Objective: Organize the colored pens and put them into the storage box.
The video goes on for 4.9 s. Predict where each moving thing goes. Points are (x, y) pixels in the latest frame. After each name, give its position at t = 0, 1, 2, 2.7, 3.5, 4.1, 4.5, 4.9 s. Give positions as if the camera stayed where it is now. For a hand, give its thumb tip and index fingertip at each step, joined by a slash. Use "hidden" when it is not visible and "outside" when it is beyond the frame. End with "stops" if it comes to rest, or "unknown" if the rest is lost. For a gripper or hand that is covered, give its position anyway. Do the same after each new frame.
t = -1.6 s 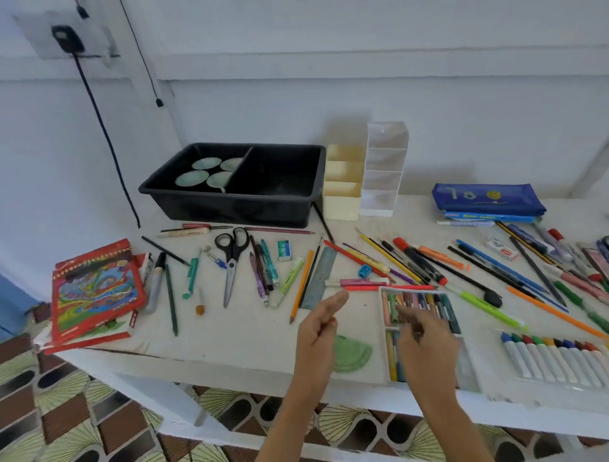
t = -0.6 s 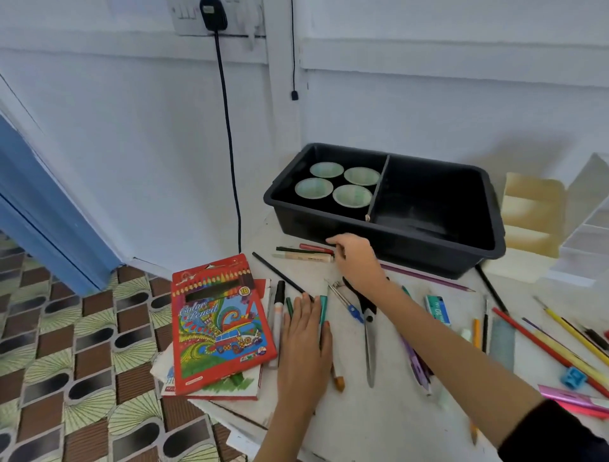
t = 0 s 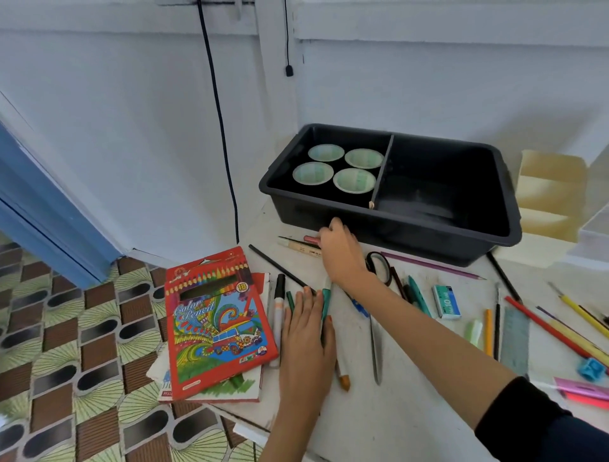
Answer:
red oil pastel: (313, 240) outside outside outside outside hidden hidden hidden
left hand: (328, 316)/(312, 283) (546, 406)/(529, 367) outside outside outside outside outside outside
right hand: (329, 243)/(322, 232) outside outside outside outside outside outside outside

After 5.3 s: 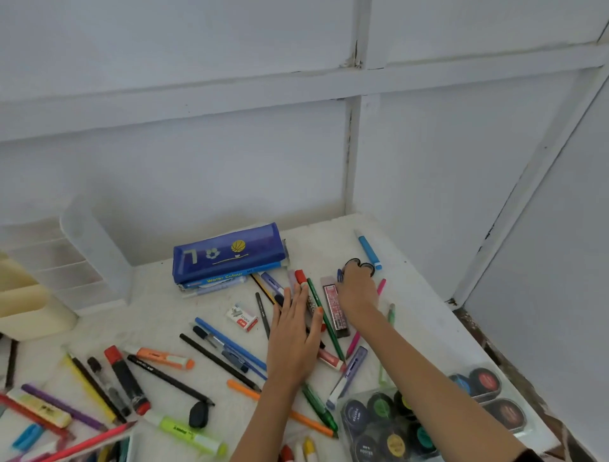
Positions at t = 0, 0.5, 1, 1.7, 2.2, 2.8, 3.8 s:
blue oil pastel: (340, 276) (334, 286) (229, 387) outside outside hidden hidden
left hand: (320, 310)/(304, 279) (310, 300)/(302, 277) (175, 392)/(179, 357) outside outside outside outside
right hand: (346, 283)/(348, 274) (328, 286)/(333, 281) (224, 392)/(231, 354) outside outside outside outside

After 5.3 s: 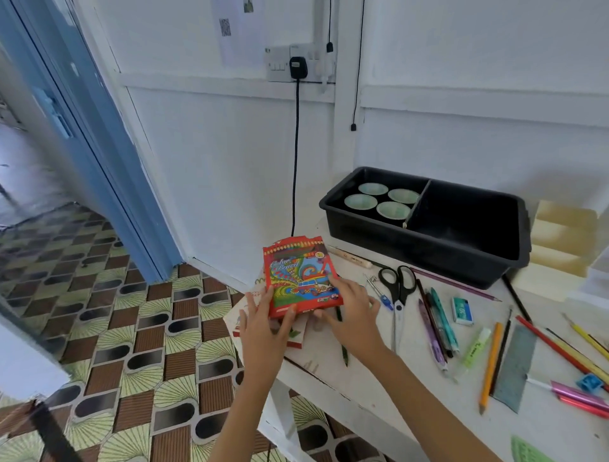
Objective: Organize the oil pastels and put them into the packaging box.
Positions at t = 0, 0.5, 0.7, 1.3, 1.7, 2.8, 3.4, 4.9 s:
red colored pencil box: (301, 275) (354, 283) (352, 283) (361, 289) stops
white and red oil pastels box: (271, 319) (271, 319) (273, 301) (275, 300) (322, 271) (594, 421) outside (455, 394)
left hand: (294, 306)/(272, 284) (344, 308)/(328, 282) (312, 299)/(303, 283) (273, 310)/(245, 294) (340, 307)/(294, 264) outside outside outside/(526, 399)
right hand: (315, 305)/(331, 271) (367, 317)/(386, 290) (344, 309)/(356, 283) (278, 340)/(296, 299) (360, 278)/(363, 267) outside outside outside

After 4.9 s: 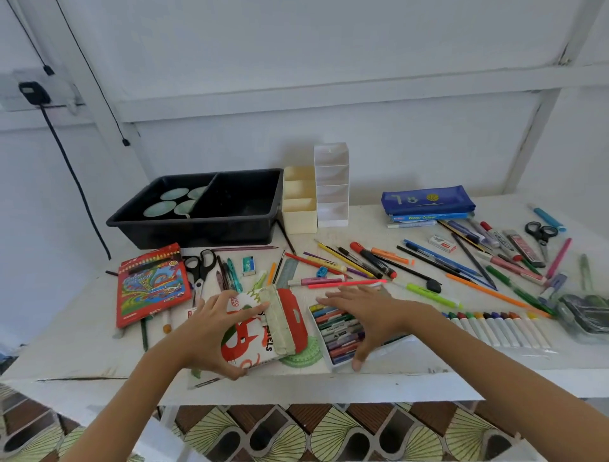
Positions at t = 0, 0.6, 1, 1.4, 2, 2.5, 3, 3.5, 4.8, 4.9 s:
white and red oil pastels box: (255, 329) (271, 348) (279, 345) (278, 345) (308, 320) (342, 282) (353, 276) (350, 272) (55, 362) (60, 359)
left hand: (248, 373)/(265, 303) (276, 383)/(295, 313) (286, 378)/(306, 310) (286, 376)/(305, 311) (326, 352)/(325, 285) (324, 267)/(299, 231) (328, 246)/(328, 234) (334, 291)/(319, 271) (25, 385)/(6, 373) (29, 381)/(6, 373)
right hand: (348, 362)/(318, 297) (343, 359)/(306, 293) (327, 357)/(299, 290) (373, 285)/(378, 282) (340, 297)/(344, 277) (370, 272)/(362, 246) (387, 250)/(382, 233) (379, 305)/(391, 278) (44, 382)/(84, 375) (47, 380)/(83, 378)

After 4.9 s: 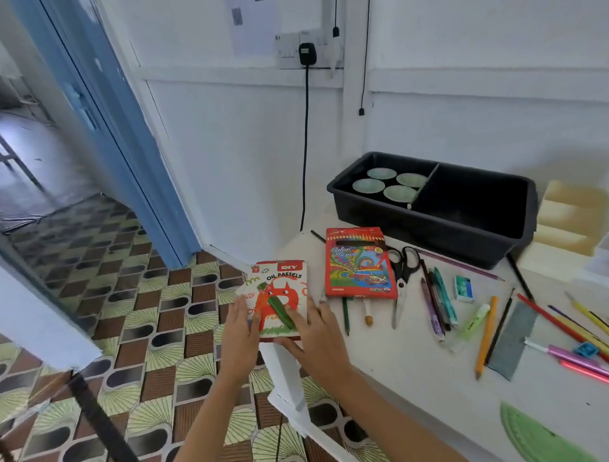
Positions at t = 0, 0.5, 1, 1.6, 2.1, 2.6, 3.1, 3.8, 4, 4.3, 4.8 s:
white and red oil pastels box: (278, 299) (284, 280) (291, 280) (288, 276) stops
paint tube with ochre cap: (368, 311) (368, 311) (368, 311) (373, 315) outside outside outside outside outside outside (598, 436)
left hand: (260, 309)/(245, 292) (275, 298)/(269, 270) (276, 287)/(280, 261) (349, 315)/(357, 297) (524, 387)/(554, 375) outside outside outside outside outside outside
right hand: (279, 321)/(290, 326) (284, 310)/(290, 306) (297, 303)/(301, 293) (374, 323)/(375, 311) outside outside outside outside outside outside outside

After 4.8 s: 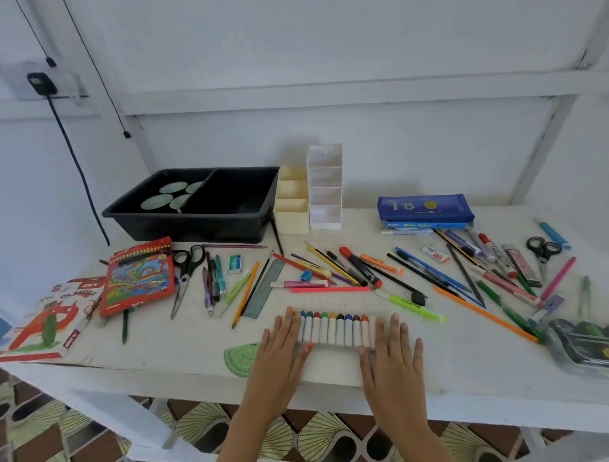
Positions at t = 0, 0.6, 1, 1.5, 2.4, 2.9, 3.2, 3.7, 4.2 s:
blue pencil case: (424, 209) (424, 209) (424, 209) (424, 209) (430, 202) (483, 196) (480, 206) (486, 212) (488, 213)
left hand: (307, 348)/(295, 308) (293, 334)/(288, 298) (292, 308)/(299, 288) (373, 246)/(379, 235) (404, 192)/(394, 183) (454, 184)/(450, 181) (447, 195)/(443, 190) (451, 202)/(448, 197) (440, 237)/(431, 205)
right hand: (367, 347)/(384, 327) (354, 346)/(363, 316) (340, 325)/(334, 310) (424, 279)/(416, 263) (472, 201)/(480, 189) (521, 207)/(522, 199) (514, 222)/(511, 215) (526, 228)/(525, 231) (442, 234)/(444, 205)

